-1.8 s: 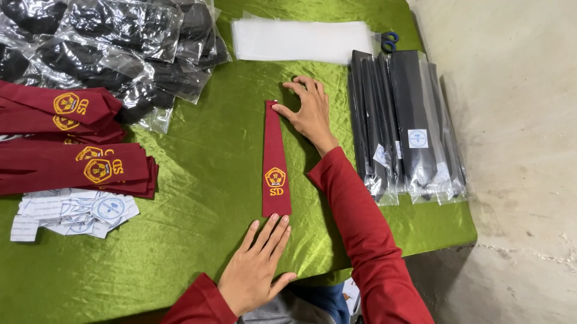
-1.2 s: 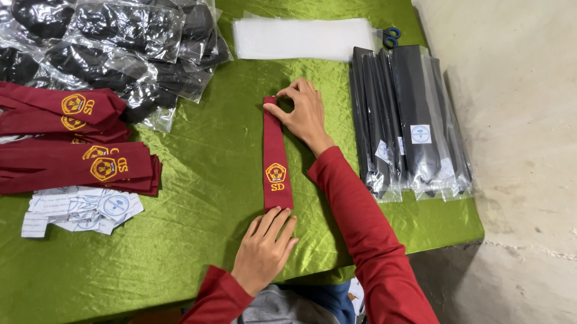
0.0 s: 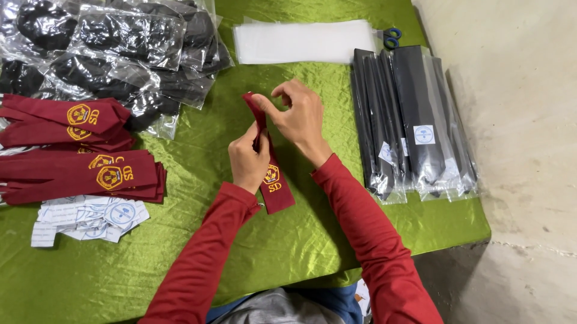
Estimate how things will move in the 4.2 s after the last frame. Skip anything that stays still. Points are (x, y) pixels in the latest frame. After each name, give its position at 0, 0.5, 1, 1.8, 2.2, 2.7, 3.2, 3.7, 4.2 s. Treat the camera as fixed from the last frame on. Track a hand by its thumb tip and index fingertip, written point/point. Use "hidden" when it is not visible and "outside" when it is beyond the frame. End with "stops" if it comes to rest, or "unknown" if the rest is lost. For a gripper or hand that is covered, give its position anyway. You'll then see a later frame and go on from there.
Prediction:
red tie with yellow SD emblem: (269, 157) (277, 147) (291, 144) (269, 162) (267, 156) (268, 160) (267, 163) (267, 154) (271, 159)
left hand: (263, 131)/(265, 121) (250, 132)/(263, 103) (293, 153)/(295, 166) (270, 168)/(258, 170) (295, 195)/(281, 161) (294, 219)/(280, 177) (291, 288)/(278, 242) (273, 170)/(285, 157) (268, 164)/(271, 157)
right hand: (256, 98)/(274, 97) (253, 107)/(253, 119) (278, 96)/(270, 101) (258, 114)/(262, 105) (270, 102)/(273, 94) (272, 110)/(270, 107) stops

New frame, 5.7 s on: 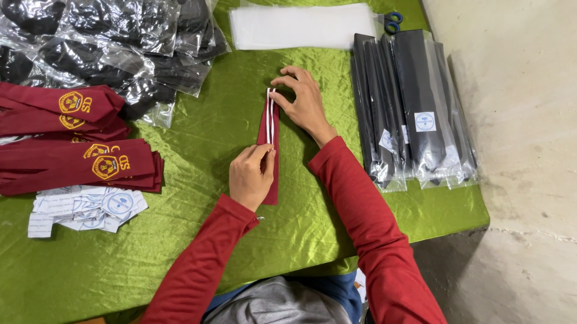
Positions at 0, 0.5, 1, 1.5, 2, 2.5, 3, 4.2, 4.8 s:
red tie with yellow SD emblem: (269, 146) (267, 144) (268, 147) (269, 146) (269, 145) (269, 146) (270, 148) (275, 154) (281, 156)
left hand: (271, 151)/(272, 149) (275, 156)/(270, 153) (273, 159)/(269, 155) (276, 160)/(271, 162) (279, 170)/(271, 160) (279, 175)/(272, 162) (280, 176)/(274, 162) (281, 131)/(302, 148) (287, 164)/(291, 160)
right hand: (271, 92)/(273, 85) (281, 94)/(272, 92) (283, 97)/(277, 97) (284, 96)/(277, 96) (285, 93)/(275, 93) (268, 94)/(281, 75) (272, 98)/(278, 96) (266, 100)/(273, 111) (272, 91)/(275, 101)

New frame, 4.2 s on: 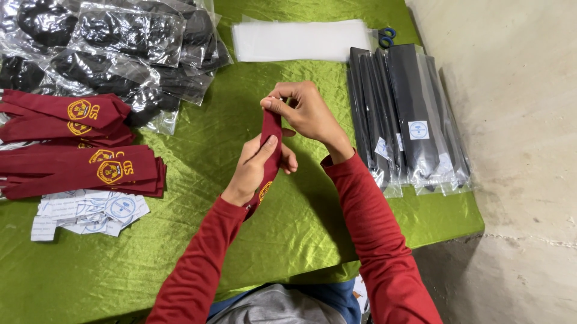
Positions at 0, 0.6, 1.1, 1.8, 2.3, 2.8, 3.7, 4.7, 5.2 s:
white paper label with blue logo: hidden hidden hidden hidden hidden hidden hidden (107, 196) (258, 114)
left hand: (275, 132)/(295, 149) (281, 165)/(285, 161) (278, 169)/(270, 156) (277, 179)/(269, 171) (282, 186)/(279, 165) (294, 206)/(280, 172) (129, 212)/(120, 204) (90, 193)/(93, 192) (249, 114)/(248, 108)
right hand: (261, 102)/(266, 113) (268, 96)/(270, 106) (264, 106)/(262, 102) (268, 110)/(271, 99) (268, 111)/(271, 102) (267, 111)/(276, 99) (304, 81)/(300, 87) (306, 86)/(303, 93) (295, 93)/(292, 97)

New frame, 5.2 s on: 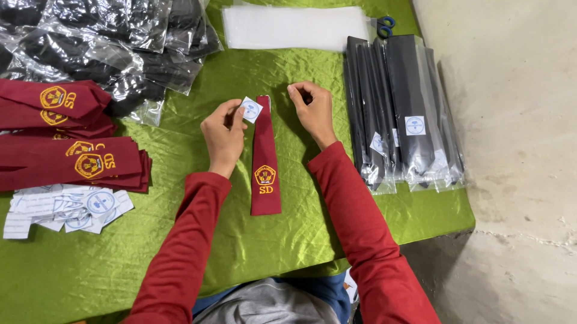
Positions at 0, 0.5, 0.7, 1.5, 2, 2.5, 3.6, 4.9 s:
white paper label with blue logo: (251, 110) (246, 104) (199, 101) outside stops
clear plastic sleeve: hidden hidden hidden hidden hidden (295, 38) (244, 72) (220, 79)
left hand: (241, 109)/(240, 103) (236, 112)/(234, 101) (193, 111)/(190, 103) (210, 110)/(219, 106) (220, 117)/(227, 114) (220, 121)/(227, 118) (246, 127)/(252, 123) (230, 122)/(211, 100)
right hand: (290, 87)/(287, 91) (292, 86)/(289, 89) (293, 84)/(290, 88) (290, 80)/(289, 81) (285, 60)/(284, 53) (291, 64)/(297, 66) (271, 13)/outside (249, 125)/(252, 125)

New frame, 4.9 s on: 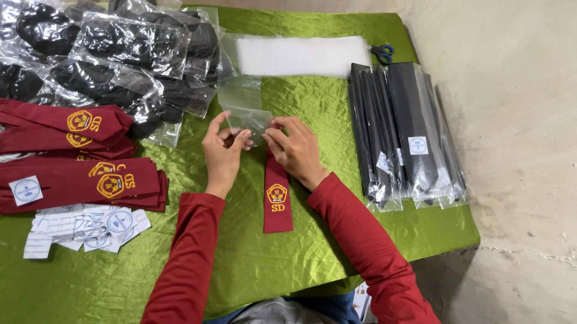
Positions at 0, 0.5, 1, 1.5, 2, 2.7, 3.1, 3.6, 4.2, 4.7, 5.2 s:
clear plastic sleeve: (240, 92) (247, 91) (248, 84) (247, 83) (250, 81) (251, 84) (253, 88) (262, 112) (262, 114) (260, 121) (272, 145)
left hand: (247, 131)/(230, 111) (274, 138)/(235, 105) (260, 123)/(250, 94) (260, 115)/(258, 105) (262, 118)/(254, 106) (255, 110)/(248, 100) (250, 125)/(241, 103) (254, 156)/(234, 120) (260, 156)/(238, 125) (282, 239)/(275, 220) (278, 238)/(272, 218)
right hand: (265, 134)/(268, 133) (279, 116)/(283, 119) (283, 110)/(289, 113) (278, 111)/(285, 114) (278, 119)/(281, 119) (287, 125)/(282, 124) (286, 132)/(279, 129) (290, 151)/(285, 145) (291, 164)/(287, 159) (287, 169)/(288, 166) (292, 209)/(287, 204)

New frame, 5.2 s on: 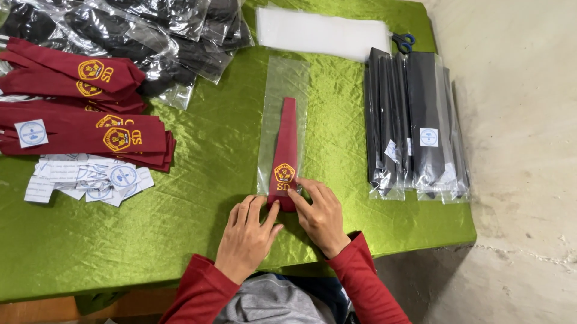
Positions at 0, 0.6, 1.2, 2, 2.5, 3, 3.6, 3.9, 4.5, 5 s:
red tie with yellow SD emblem: (286, 156) (286, 147) (281, 134) (274, 138) (282, 137) (274, 63) (190, 18) (172, 20) stops
white paper label with blue logo: (32, 133) (32, 133) (32, 133) (32, 133) (32, 133) (32, 133) (32, 133) (32, 133) (32, 133) (48, 158)
clear plastic sleeve: (283, 128) (276, 126) (272, 133) (273, 140) (284, 147) (277, 73) (200, 25) (183, 27) stops
left hand: (279, 224)/(275, 204) (268, 203)/(274, 198) (276, 208)/(278, 201) (274, 205)/(274, 201) (283, 219)/(284, 216) (278, 214)/(278, 203) (274, 213)/(273, 208) (269, 213)/(276, 205) (152, 143)/(137, 128) (70, 171)/(46, 151)
right hand: (296, 196)/(292, 191) (285, 199)/(290, 189) (294, 189)/(295, 193) (306, 200)/(308, 162) (297, 146)/(300, 125) (299, 83)/(287, 60) (225, 32)/outside (230, 38)/(221, 4) (285, 133)/(282, 128) (283, 132)/(282, 126)

